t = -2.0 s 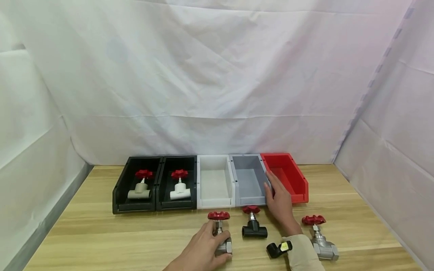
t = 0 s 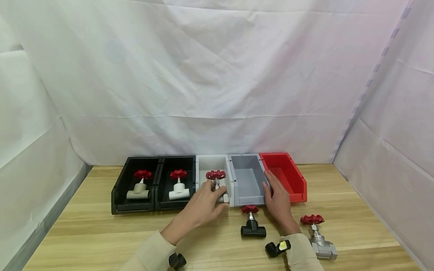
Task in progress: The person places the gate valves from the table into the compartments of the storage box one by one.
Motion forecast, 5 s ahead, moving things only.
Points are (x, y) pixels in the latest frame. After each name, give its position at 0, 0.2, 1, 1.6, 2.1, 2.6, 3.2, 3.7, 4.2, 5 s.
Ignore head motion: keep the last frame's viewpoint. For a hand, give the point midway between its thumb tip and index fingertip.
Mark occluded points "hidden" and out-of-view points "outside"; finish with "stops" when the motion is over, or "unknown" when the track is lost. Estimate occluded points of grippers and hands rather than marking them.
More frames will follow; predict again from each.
silver gate valve with red handwheel: (217, 187) (217, 185) (215, 176) (216, 175) (216, 177) (216, 178) (216, 177) (216, 178) (215, 182) (215, 182)
left hand: (228, 199) (227, 196) (226, 186) (225, 185) (224, 187) (223, 188) (222, 189) (223, 188) (213, 182) (202, 190)

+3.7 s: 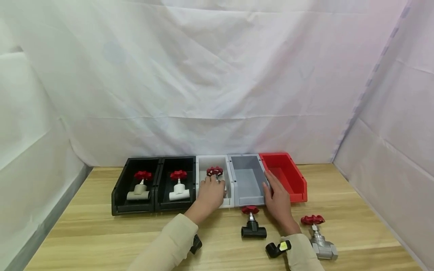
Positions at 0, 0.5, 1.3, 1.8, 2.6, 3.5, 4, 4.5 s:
left hand: (224, 189) (213, 183) (202, 191) stops
right hand: (265, 180) (265, 180) (265, 180) (264, 180) (269, 179) (256, 205) (250, 214) (248, 221)

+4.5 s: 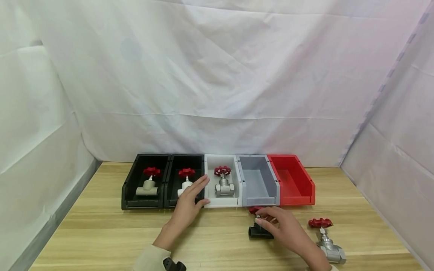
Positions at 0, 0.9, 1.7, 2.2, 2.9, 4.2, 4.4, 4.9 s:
black gate valve with red handwheel: (259, 225) (260, 225) (260, 225) (259, 225) (259, 225) (258, 220) (259, 217) (258, 212)
right hand: (256, 221) (254, 234) (253, 236) (253, 236) (253, 236) (253, 231) (253, 229) (254, 222)

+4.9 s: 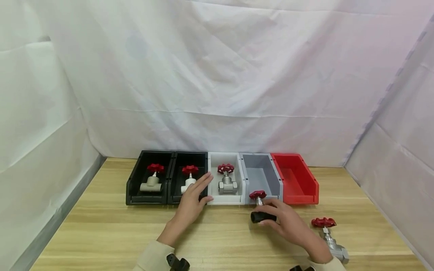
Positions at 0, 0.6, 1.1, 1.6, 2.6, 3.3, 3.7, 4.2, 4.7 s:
black gate valve with red handwheel: (261, 210) (266, 197) (262, 190) (262, 184) (257, 182) stops
right hand: (257, 220) (262, 207) (258, 200) (257, 194) (253, 190) stops

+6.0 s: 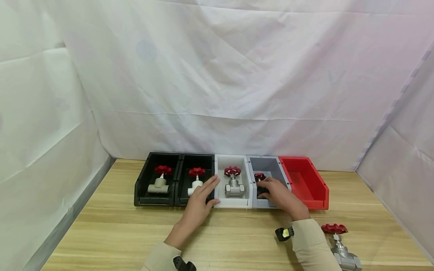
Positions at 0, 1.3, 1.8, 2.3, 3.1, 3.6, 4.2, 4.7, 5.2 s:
right hand: (258, 193) (259, 192) (261, 194) (265, 203) (292, 224) (303, 231) (321, 236) (335, 242) (338, 250)

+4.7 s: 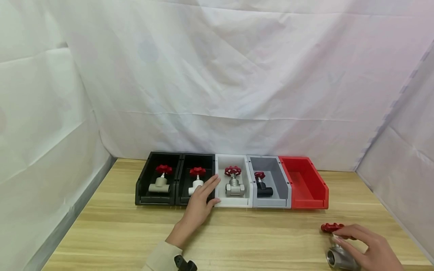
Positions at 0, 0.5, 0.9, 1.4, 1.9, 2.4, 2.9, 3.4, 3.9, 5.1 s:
silver gate valve with red handwheel: (340, 248) (340, 248) (340, 248) (340, 248) (339, 248) (339, 248) (340, 249) (339, 249) (336, 246) (329, 240)
right hand: (335, 241) (337, 249) (334, 250) (334, 251) (333, 253) (334, 253) (338, 255) (335, 253) (332, 253) (325, 246)

